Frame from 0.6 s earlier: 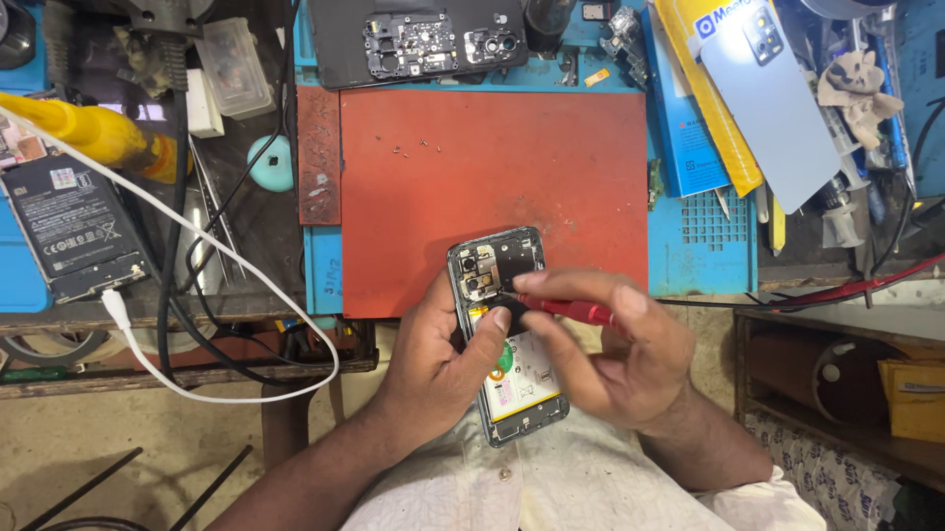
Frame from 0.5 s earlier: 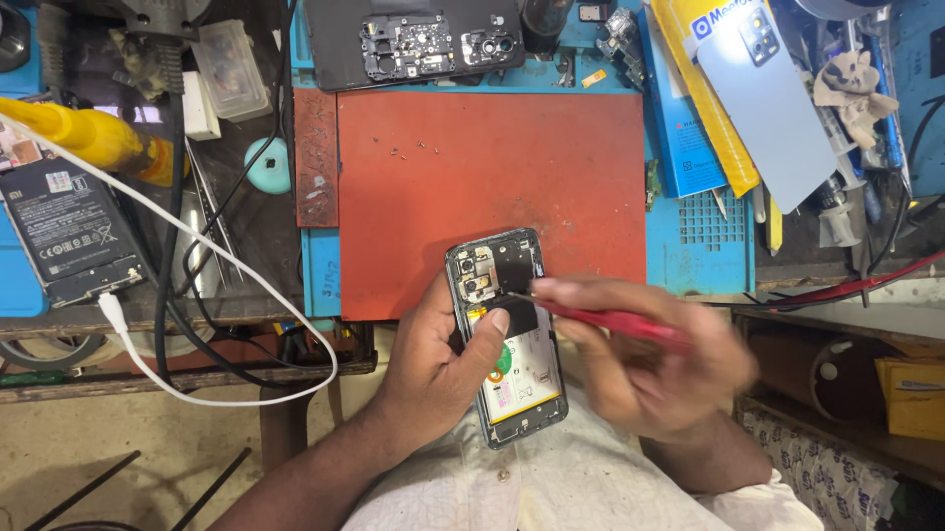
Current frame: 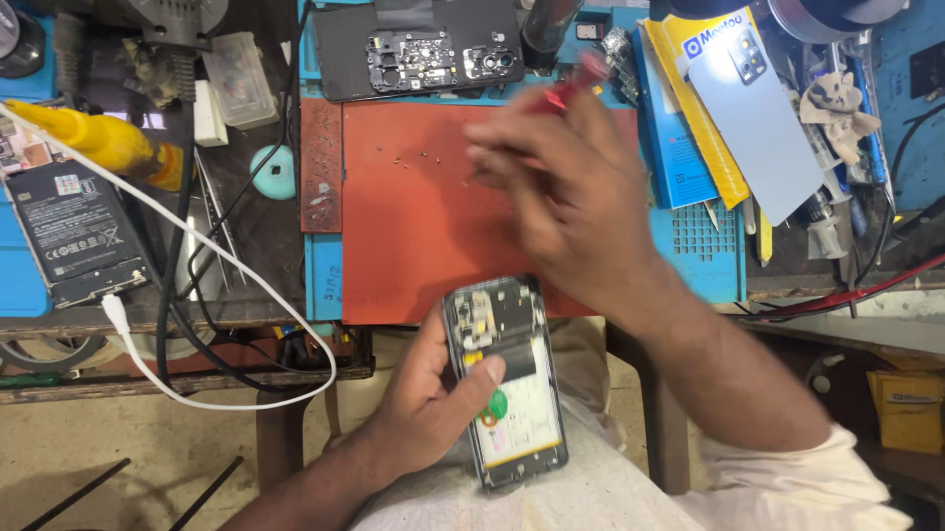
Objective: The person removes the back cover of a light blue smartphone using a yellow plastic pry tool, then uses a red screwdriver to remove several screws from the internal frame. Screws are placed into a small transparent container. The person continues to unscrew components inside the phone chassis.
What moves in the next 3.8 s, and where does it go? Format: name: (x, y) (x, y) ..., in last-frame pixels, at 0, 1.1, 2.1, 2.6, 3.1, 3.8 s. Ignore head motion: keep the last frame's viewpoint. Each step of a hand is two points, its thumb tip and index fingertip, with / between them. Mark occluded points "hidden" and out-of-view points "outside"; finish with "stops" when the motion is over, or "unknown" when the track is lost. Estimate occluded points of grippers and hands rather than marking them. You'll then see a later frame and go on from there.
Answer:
opened light blue smartphone: (503, 383) (377, 343) (447, 261) (563, 218) (564, 239) (414, 388)
red screwdriver: (552, 100) (581, 171) stops
left hand: (495, 365)/(506, 316) (279, 316)/(348, 221) (399, 294)/(412, 157) (355, 258)/(369, 236) outside (357, 379)/(432, 284)
right hand: (502, 162)/(496, 131) (502, 242)/(513, 169) (465, 375)/(515, 233) (500, 303)/(551, 178) (494, 320)/(552, 187) (500, 344)/(484, 301)

